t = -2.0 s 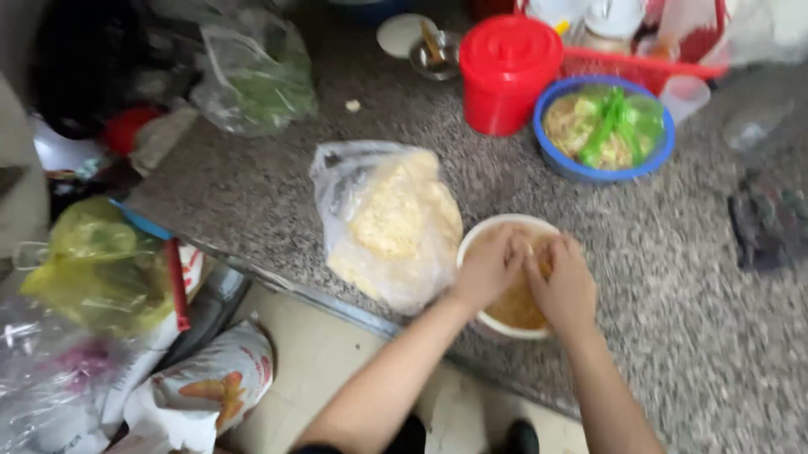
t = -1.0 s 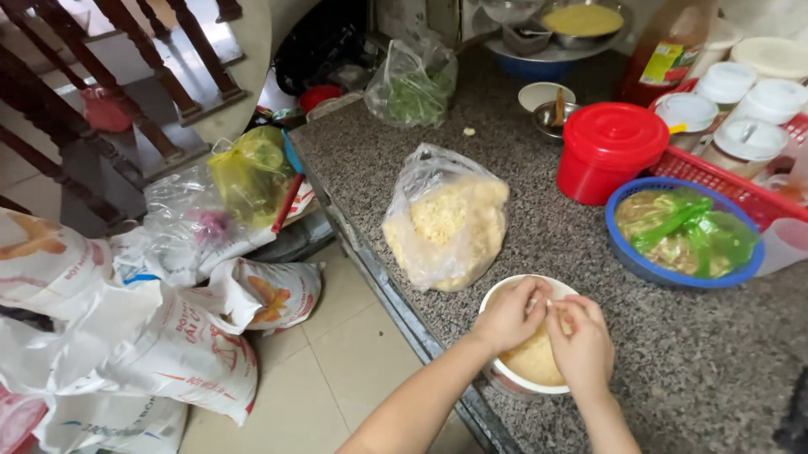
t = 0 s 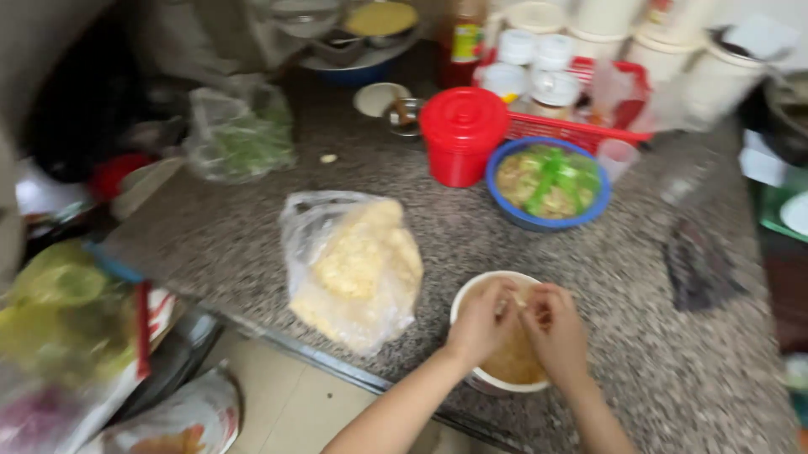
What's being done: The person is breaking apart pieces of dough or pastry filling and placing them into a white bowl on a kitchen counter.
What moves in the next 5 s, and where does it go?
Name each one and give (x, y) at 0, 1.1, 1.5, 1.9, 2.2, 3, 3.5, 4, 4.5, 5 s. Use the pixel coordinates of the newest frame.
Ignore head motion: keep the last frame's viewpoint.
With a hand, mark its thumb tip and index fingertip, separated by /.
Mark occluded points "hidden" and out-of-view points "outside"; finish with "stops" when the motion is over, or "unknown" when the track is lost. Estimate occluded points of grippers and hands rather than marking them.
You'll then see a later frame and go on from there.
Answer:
small pale shredded food piece: (515, 300) (414, 241) (410, 244) (410, 250) (411, 252) (408, 250) (413, 247) (405, 247) (418, 248) (421, 244)
left hand: (515, 306)/(513, 291) (418, 237)/(413, 224) (423, 242)/(421, 237) (425, 245)/(422, 242) (427, 250)/(425, 247) (423, 246)/(418, 243) (423, 242)/(421, 239) (418, 241)/(415, 238) (419, 250)/(426, 242) (413, 254)/(412, 211)
right hand: (524, 310)/(533, 302) (443, 230)/(445, 230) (441, 232)/(441, 231) (434, 245)/(435, 241) (433, 247)/(435, 242) (445, 237)/(449, 232) (437, 245)/(433, 232) (444, 237)/(446, 233) (431, 247)/(437, 236) (425, 257)/(431, 236)

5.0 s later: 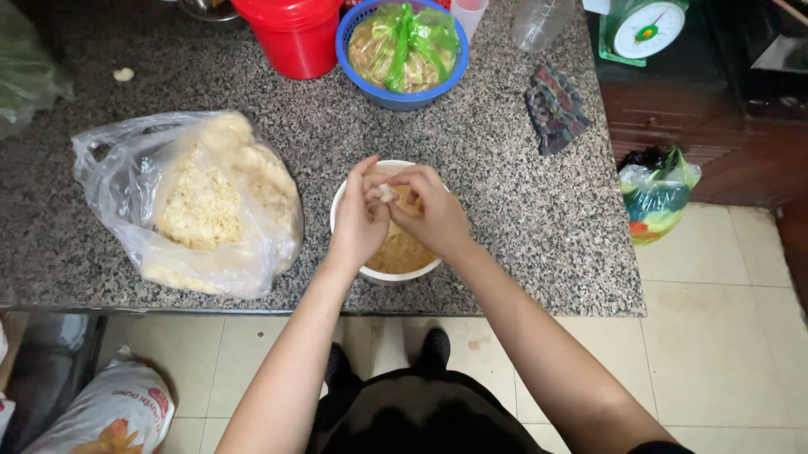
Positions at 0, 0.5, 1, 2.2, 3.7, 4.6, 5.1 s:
white plastic tub: (393, 223) (393, 223) (393, 223) (393, 223) (393, 223) (453, 166) (422, 164)
small pale shredded food piece: (385, 193) (393, 191) (390, 191) (393, 192) (414, 191) hidden hidden
left hand: (379, 204)/(376, 158) (387, 198)/(374, 165) (387, 199)/(372, 172) (387, 194)/(372, 173) (415, 201)/(407, 170) (281, 172)/(271, 169) (229, 131)/(250, 131)
right hand: (388, 206)/(395, 184) (397, 198)/(402, 191) (400, 198)/(404, 182) (398, 200)/(404, 190) (433, 190)/(433, 180) (505, 153)/(519, 141) (466, 155)/(488, 144)

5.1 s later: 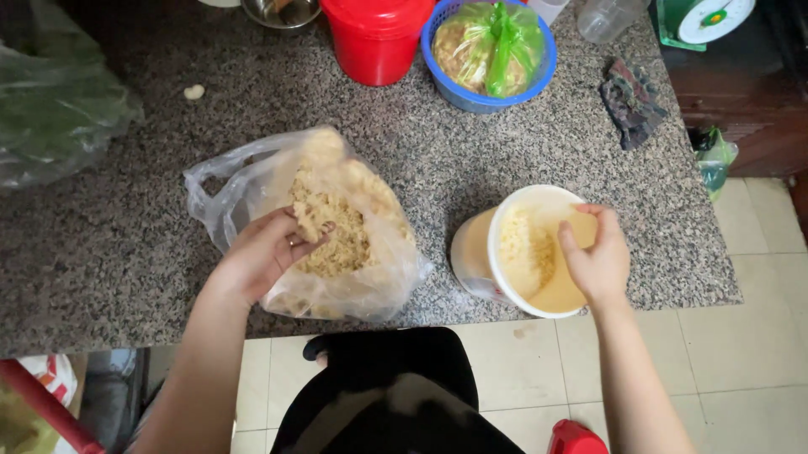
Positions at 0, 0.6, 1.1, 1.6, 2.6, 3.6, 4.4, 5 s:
white plastic tub: (530, 252) (525, 259) (545, 276) (503, 258) stops
pale shredded food clump: (307, 224) (318, 209) (455, 209) (519, 226) (513, 223) (509, 228) (514, 233) (507, 221)
left hand: (295, 217)/(314, 211) (320, 221)/(322, 199) (455, 202)/(464, 196) (522, 221)/(533, 217) (523, 230)/(523, 231) (521, 235)/(518, 234) (512, 212)/(525, 208) (516, 229)/(523, 204)
right hand: (562, 226)/(583, 212) (559, 234)/(575, 227) (576, 250)/(589, 242) (547, 236)/(556, 222) (532, 240)/(540, 236) (535, 244)/(543, 237) (518, 244)/(532, 233) (534, 242)/(542, 241)

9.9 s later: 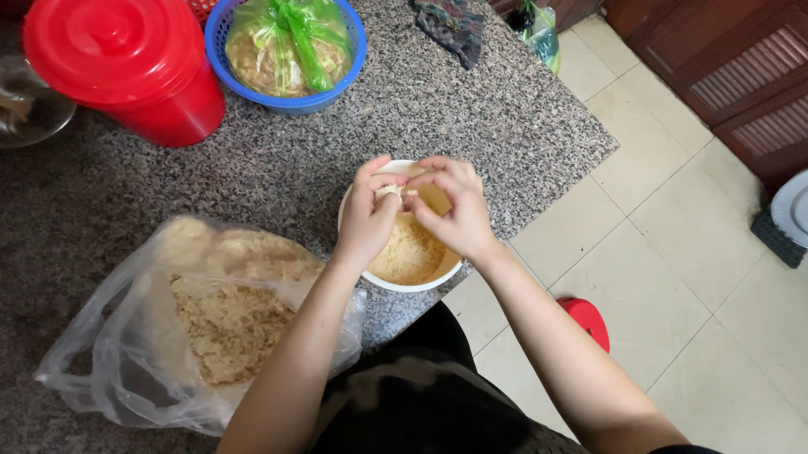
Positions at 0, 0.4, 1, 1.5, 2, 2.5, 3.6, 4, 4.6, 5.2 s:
pale shredded food clump: (391, 193) (394, 197) (396, 196) (388, 197) (388, 197) (387, 199) (384, 198) (383, 198) (368, 192) (380, 198)
left hand: (391, 193)/(386, 160) (392, 193)/(385, 160) (393, 195)/(384, 158) (408, 200)/(401, 172) (407, 197)/(396, 172) (407, 198)/(399, 175) (405, 194)/(402, 192) (405, 194)/(402, 190) (380, 181)/(375, 180) (398, 191)/(400, 190)
right hand: (417, 201)/(419, 185) (411, 206)/(416, 194) (416, 203)/(420, 196) (418, 199)/(422, 193) (422, 196)/(424, 189) (414, 197)/(418, 191) (416, 195)/(418, 190) (415, 200)/(419, 191) (428, 189)/(433, 186) (416, 198)/(421, 192)

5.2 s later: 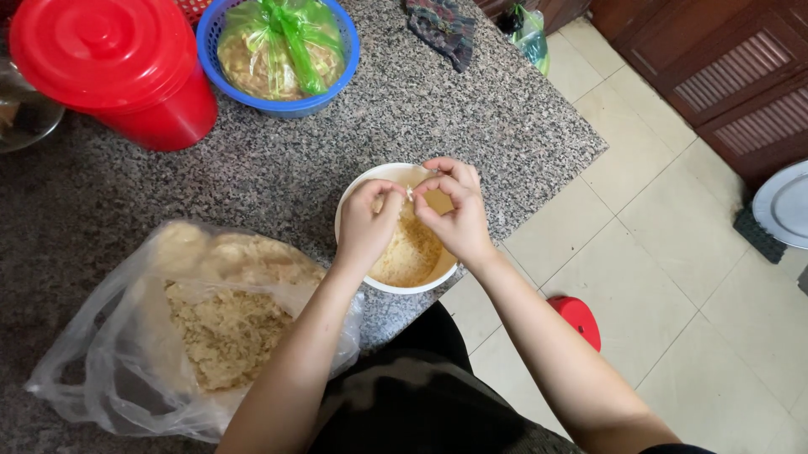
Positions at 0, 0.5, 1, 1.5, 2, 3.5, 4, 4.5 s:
left hand: (399, 193)/(401, 192) (408, 198)/(403, 194) (407, 200)/(403, 196) (397, 188)/(402, 186) (380, 190)/(389, 172) (395, 193)/(392, 192) (402, 193)/(397, 187) (372, 182)/(385, 162)
right hand: (417, 201)/(422, 194) (414, 199)/(418, 192) (415, 199)/(420, 193) (420, 196)/(421, 181) (413, 205)/(417, 196) (432, 179)/(433, 176) (428, 183)/(426, 179) (402, 211)/(405, 200)

